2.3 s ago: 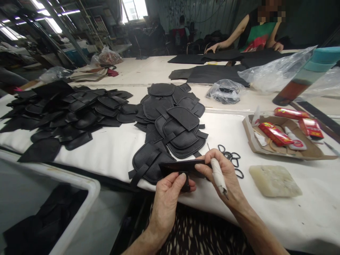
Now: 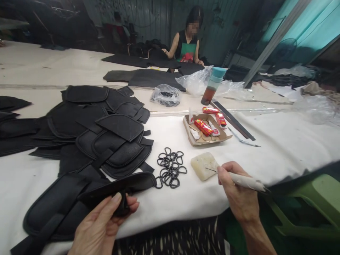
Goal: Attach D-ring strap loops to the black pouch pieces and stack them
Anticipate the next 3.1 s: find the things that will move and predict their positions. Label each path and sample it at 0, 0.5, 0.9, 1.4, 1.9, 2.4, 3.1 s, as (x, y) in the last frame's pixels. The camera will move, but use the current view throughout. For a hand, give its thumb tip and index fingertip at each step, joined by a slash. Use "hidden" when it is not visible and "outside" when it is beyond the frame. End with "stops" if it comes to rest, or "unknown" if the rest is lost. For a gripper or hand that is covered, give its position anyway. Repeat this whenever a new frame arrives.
white-wrapped pointed heat tool: (242, 181) (234, 175) (244, 187) (176, 191) (165, 192) (170, 209) (179, 221)
black pouch piece with strap: (120, 190) (119, 189) (121, 192) (118, 194) (117, 195) stops
left hand: (123, 196)/(123, 199) (120, 195)/(121, 196) (121, 196)/(124, 197) (118, 201)/(126, 198) (117, 201)/(125, 200) (115, 199)/(120, 204) (114, 201)/(116, 206)
right hand: (219, 167)/(223, 180) (215, 165)/(220, 178) (223, 173)/(228, 188) (151, 188)/(156, 198) (140, 191)/(146, 200) (142, 209)/(145, 214) (154, 220)/(160, 224)

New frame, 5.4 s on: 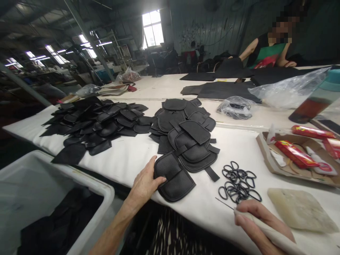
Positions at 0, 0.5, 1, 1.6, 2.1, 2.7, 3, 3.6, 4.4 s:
white-wrapped pointed heat tool: hidden hidden (296, 239) (284, 241) (220, 204) (247, 211) (241, 187) (227, 189) (223, 198)
black pouch piece with strap: (174, 177) (173, 176) (190, 159) (191, 167) (196, 170) (201, 176) (209, 190) (210, 192) (207, 195)
black D-ring: hidden hidden hidden hidden hidden hidden (227, 165) (217, 164) (209, 174)
left hand: (162, 177)/(156, 157) (162, 167)/(173, 155) (189, 145)/(194, 141) (188, 146)/(183, 144) (190, 152)/(186, 142) (201, 158)/(201, 159) (211, 170)/(214, 171) (213, 173)/(215, 182) (210, 174)/(210, 165)

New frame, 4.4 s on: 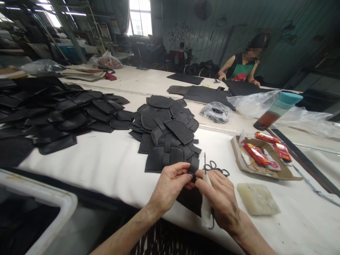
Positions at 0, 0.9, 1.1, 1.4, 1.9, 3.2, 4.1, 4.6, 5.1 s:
white-wrapped pointed heat tool: (206, 198) (216, 187) (221, 184) (203, 215) (203, 221) (196, 194) (192, 196) (212, 199) (215, 186)
black pouch piece with strap: (191, 197) (194, 197) (196, 187) (178, 176) (180, 176) (181, 174) (179, 177) (183, 182) (184, 180)
left hand: (194, 175)/(194, 166) (191, 177)/(190, 169) (187, 176)/(184, 180) (185, 177)/(191, 191) (187, 177)/(187, 182) (188, 177)/(191, 183) (185, 177)/(185, 187) (184, 183)/(188, 193) (187, 185)/(188, 193)
right hand: (201, 184)/(195, 188) (199, 174)/(205, 176) (202, 171)/(208, 172) (192, 191)/(191, 206) (193, 196)/(188, 201) (191, 178)/(193, 183) (187, 179)/(190, 187) (203, 183)/(208, 183) (199, 175)/(207, 175)

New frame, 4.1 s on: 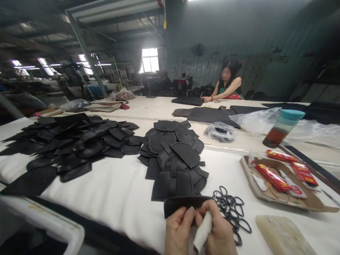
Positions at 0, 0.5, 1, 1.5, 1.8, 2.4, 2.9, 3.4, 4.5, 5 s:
white-wrapped pointed heat tool: (203, 231) (224, 235) (227, 219) (226, 215) (226, 210) (225, 206) (224, 207) (227, 232) (222, 212) (226, 214)
black pouch piece with strap: (188, 206) (192, 213) (192, 210) (193, 208) (193, 208) (193, 207) (193, 207) (194, 203) stops
left hand: (194, 207)/(195, 219) (193, 214)/(198, 227) (196, 217)/(198, 226) (195, 213)/(198, 221) (198, 214)/(198, 222) (194, 213)/(195, 218) (193, 212)/(194, 218) (193, 200)/(195, 210) (189, 202)/(191, 204) (189, 202)/(191, 204)
right hand: (197, 209)/(201, 219) (213, 213)/(219, 214) (208, 204)/(216, 204) (208, 201)/(215, 203) (206, 200)/(214, 201) (205, 198)/(212, 198) (206, 197)/(213, 199) (214, 205)/(219, 209) (208, 195)/(213, 198) (210, 196)/(217, 200)

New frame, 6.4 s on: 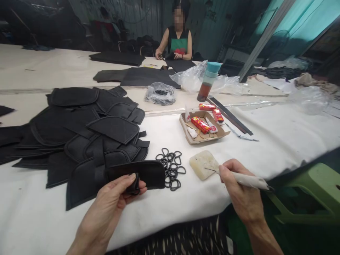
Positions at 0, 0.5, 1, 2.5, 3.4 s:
white-wrapped pointed heat tool: (245, 179) (236, 175) (226, 186) (175, 211) (207, 219)
black pouch piece with strap: (135, 176) (137, 176) (137, 182) (134, 182) (133, 188)
left hand: (138, 177)/(139, 180) (136, 178)/(139, 178) (135, 180)/(138, 183) (134, 180)/(135, 186) (133, 183)/(133, 193)
right hand: (220, 165)/(225, 178) (215, 164)/(221, 177) (204, 174)/(204, 184) (152, 202)/(156, 207) (183, 206)/(186, 206)

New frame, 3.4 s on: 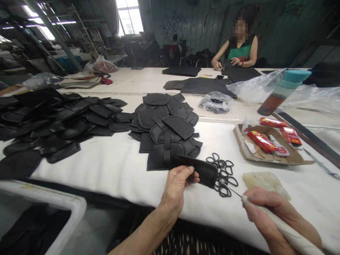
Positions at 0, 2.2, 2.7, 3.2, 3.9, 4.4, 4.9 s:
white-wrapped pointed heat tool: (282, 228) hidden hidden hidden (266, 230) (235, 211) (224, 203)
black pouch piece with strap: (194, 170) (160, 161) hidden hidden hidden hidden hidden
black pouch piece with strap: (165, 155) (165, 155) (165, 155) (168, 155) (170, 178) (174, 183) (192, 193)
left hand: (195, 167)/(194, 174) (144, 153)/(143, 154) (96, 114)/(102, 115) (174, 164)/(178, 163) (171, 158)/(169, 147) (181, 160)/(176, 164) (195, 168)/(190, 175)

